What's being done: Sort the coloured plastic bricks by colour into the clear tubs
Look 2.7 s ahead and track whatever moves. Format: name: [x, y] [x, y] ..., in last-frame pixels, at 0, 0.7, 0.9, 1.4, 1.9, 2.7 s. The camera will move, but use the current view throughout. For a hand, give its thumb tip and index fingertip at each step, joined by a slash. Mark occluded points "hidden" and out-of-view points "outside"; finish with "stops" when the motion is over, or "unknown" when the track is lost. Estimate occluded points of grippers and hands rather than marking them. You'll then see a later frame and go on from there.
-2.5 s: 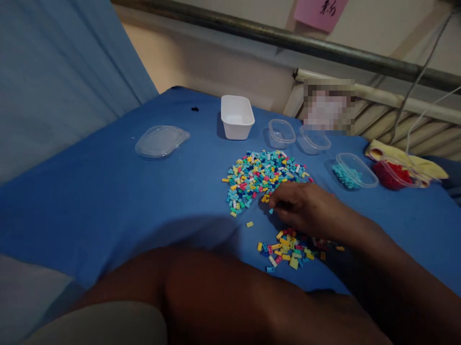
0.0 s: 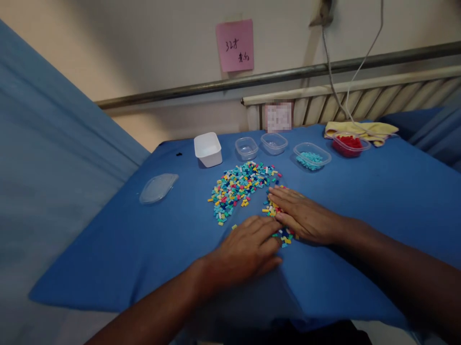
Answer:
large pile of mixed, mostly blue and turquoise bricks: [239, 186] [247, 181] [251, 180] [248, 180] stops
small pile of mixed, mostly yellow bricks: [281, 218] [274, 228] [270, 230] [268, 230] [275, 224] [284, 227]
left hand: [282, 263]/[278, 244] [246, 202]/[238, 181] [247, 193]/[242, 176] [261, 180]/[254, 165] [282, 175]/[273, 161] [303, 175]/[299, 159]
right hand: [276, 219]/[266, 199] [273, 218]/[264, 198] [272, 241]/[258, 214] [271, 243]/[256, 215] [283, 213]/[269, 209] [319, 171]/[297, 176]

